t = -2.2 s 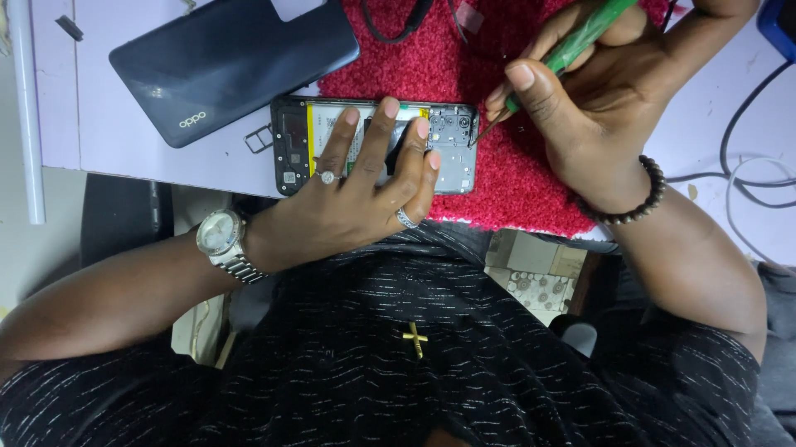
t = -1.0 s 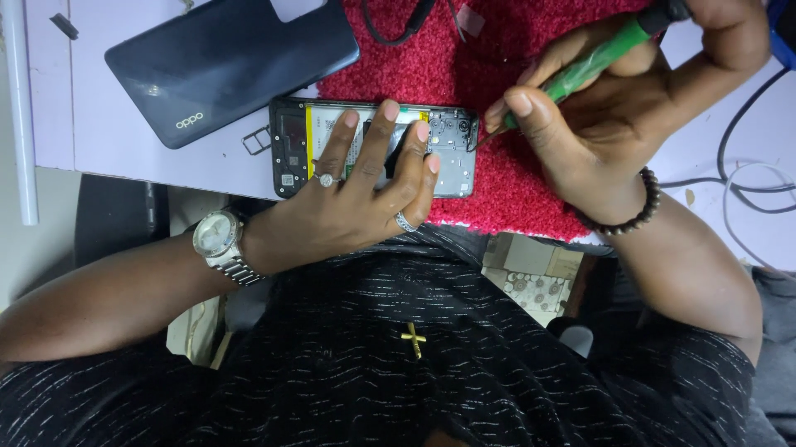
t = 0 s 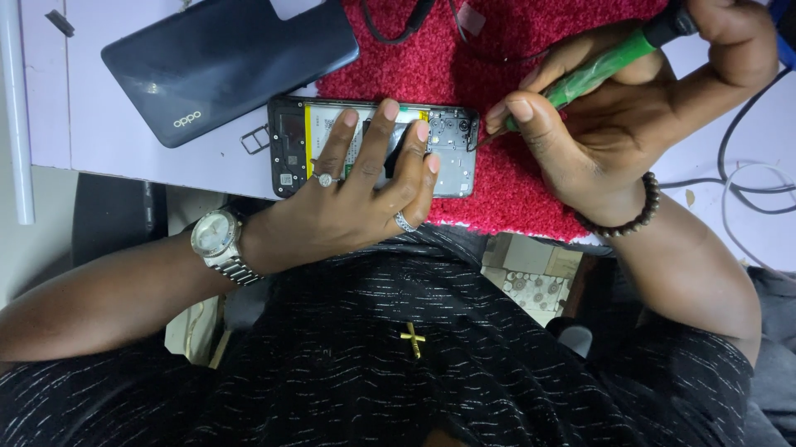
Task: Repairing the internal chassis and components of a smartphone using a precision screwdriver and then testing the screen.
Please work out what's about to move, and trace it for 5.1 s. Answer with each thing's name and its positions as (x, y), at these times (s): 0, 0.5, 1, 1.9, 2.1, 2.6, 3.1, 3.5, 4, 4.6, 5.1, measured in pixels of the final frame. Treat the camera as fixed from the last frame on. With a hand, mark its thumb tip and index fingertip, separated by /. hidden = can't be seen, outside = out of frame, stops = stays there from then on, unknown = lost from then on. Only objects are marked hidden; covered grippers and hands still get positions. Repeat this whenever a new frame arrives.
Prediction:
green precision screwdriver: (590, 76) (587, 75) (588, 73) (567, 141) (538, 164) (527, 156) (536, 155) (557, 141) (545, 151) (671, 30) (648, 56)
left hand: (429, 171)/(432, 156) (434, 167)/(431, 155) (432, 170)/(430, 156) (430, 170)/(430, 154) (428, 171)/(433, 155) (428, 168)/(432, 154) (424, 170)/(435, 154) (419, 171)/(433, 155) (427, 171)/(431, 155) (433, 162)/(423, 156) (420, 157)/(440, 160)
right hand: (506, 76)/(679, 19) (505, 75)/(671, 20) (507, 79)/(673, 19) (520, 164)/(649, 126) (486, 186)/(568, 167) (510, 191)/(534, 161) (522, 187)/(543, 136) (513, 166)/(567, 122) (485, 204)/(561, 141) outside (607, 60)/(716, 6)

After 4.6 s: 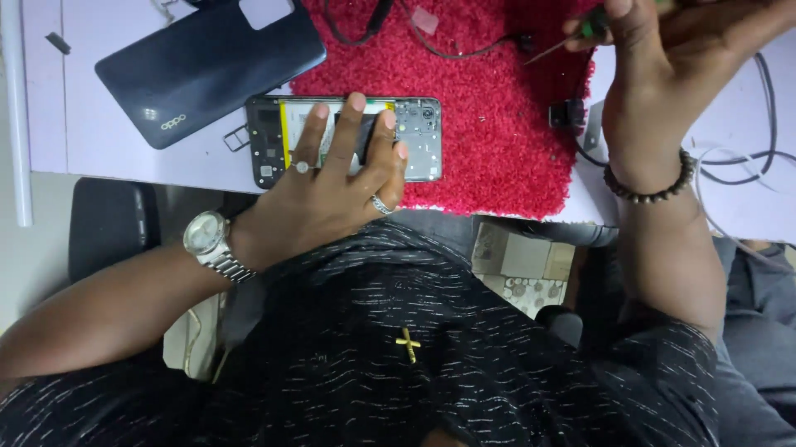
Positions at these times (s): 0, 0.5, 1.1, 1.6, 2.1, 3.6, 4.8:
green precision screwdriver: (599, 21) (580, 44) (583, 38) (577, 45) (524, 81) (486, 51) (473, 48)
left hand: (403, 154)/(392, 147) (393, 152)/(407, 150) (398, 160)/(407, 147) (401, 164)/(400, 152) (390, 158)/(377, 158) (400, 173)/(384, 160) (393, 178)/(379, 165)
right hand: outside (548, 51)/outside (543, 50)/(611, 1) (542, 54)/outside (493, 90)/(582, 12) (461, 67)/outside (440, 65)/outside

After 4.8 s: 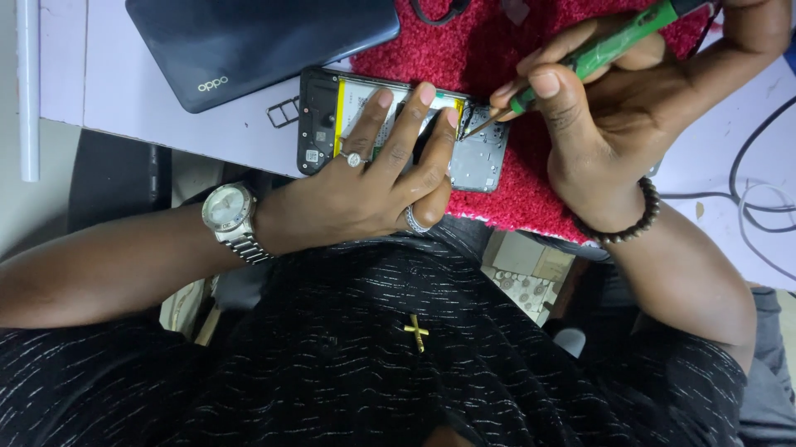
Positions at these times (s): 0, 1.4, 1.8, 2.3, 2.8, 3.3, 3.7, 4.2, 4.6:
green precision screwdriver: (597, 55) (548, 141) (555, 131) (567, 120) (569, 117) (574, 117) (585, 135) (566, 137) (551, 164)
left hand: (451, 181)/(442, 167) (454, 184)/(439, 159) (453, 186)/(423, 162) (450, 186)/(430, 159) (456, 189)/(435, 159) (453, 182)/(439, 146) (456, 192)/(435, 159) (440, 176)/(438, 145) (454, 188)/(440, 153)
right hand: (537, 65)/(718, 7) (472, 149)/(541, 126) (537, 155)/(581, 91) (531, 135)/(621, 101) (525, 138)/(617, 94) (517, 136)/(642, 62) (511, 154)/(655, 68) (496, 149)/(604, 70) (507, 174)/(544, 143)

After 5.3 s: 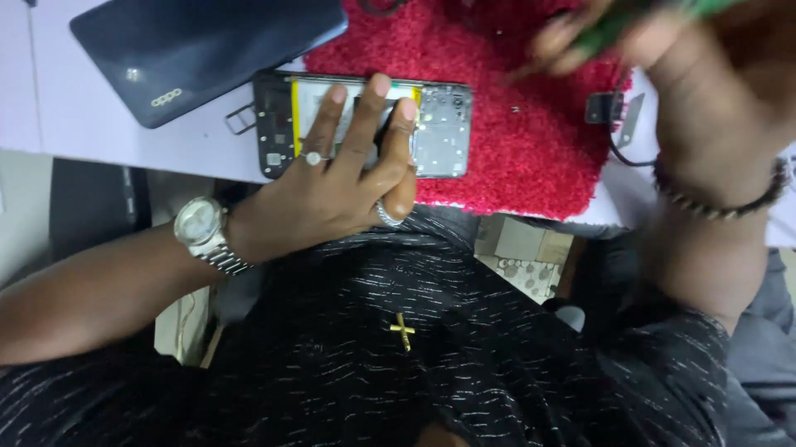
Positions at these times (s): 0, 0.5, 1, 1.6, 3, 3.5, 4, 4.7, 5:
green precision screwdriver: (607, 27) (614, 7) (604, 9) (534, 22) (523, 40) (564, 55) (541, 82) (528, 100) (537, 85)
left hand: (426, 180)/(410, 108) (414, 161)/(400, 168) (413, 160)/(396, 171) (440, 192)/(413, 142) (433, 178)/(412, 140) (446, 221)/(412, 133) (447, 222)/(412, 135) (438, 228)/(420, 130) (411, 151)/(424, 137)
right hand: (622, 20)/(587, 36) (582, 20)/outside (570, 19)/outside (500, 31)/outside (484, 59)/outside (495, 53)/outside (495, 103)/(502, 50) (473, 143)/(550, 68) (472, 140)/(518, 103)

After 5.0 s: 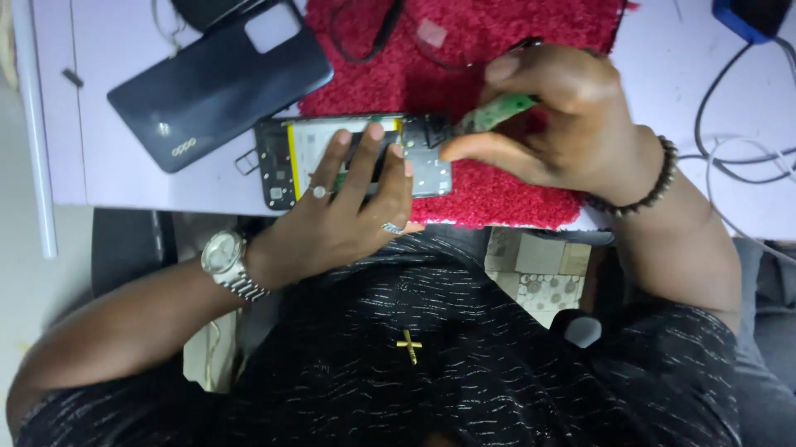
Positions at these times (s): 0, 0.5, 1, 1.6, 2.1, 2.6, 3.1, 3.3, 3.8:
green precision screwdriver: (495, 113) (490, 115) (486, 121) (471, 135) (559, 30) (539, 37) (544, 35) (526, 42) (531, 35)
right hand: (443, 165)/(482, 129) (455, 167)/(470, 120) (453, 156)/(460, 80) (430, 183)/(480, 103) (522, 51)/(519, 68) (508, 44)/(512, 64) (509, 32)/(504, 51) (476, 52)/(493, 45) (505, 19)/outside

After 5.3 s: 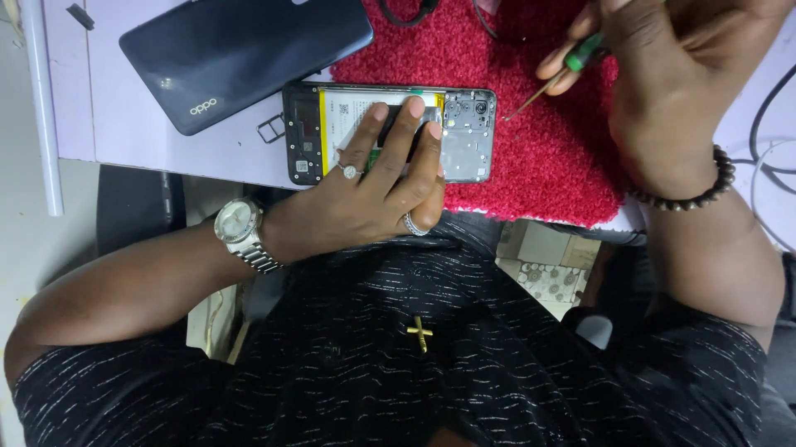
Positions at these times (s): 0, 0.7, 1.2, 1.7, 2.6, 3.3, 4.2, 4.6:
green precision screwdriver: (602, 38) (573, 37) (578, 37) (612, 22) (604, 25) (561, 120) (557, 82) (559, 93)
left hand: (450, 178)/(438, 151) (432, 181)/(439, 140) (436, 187)/(405, 73) (423, 200)/(402, 85) (430, 196)/(398, 87) (430, 192)/(393, 91) stops
right hand: outside outside outside (580, 13)/outside (555, 32)/outside (488, 166)/(577, 72) (526, 111)/(587, 29) (482, 138)/(587, 29)

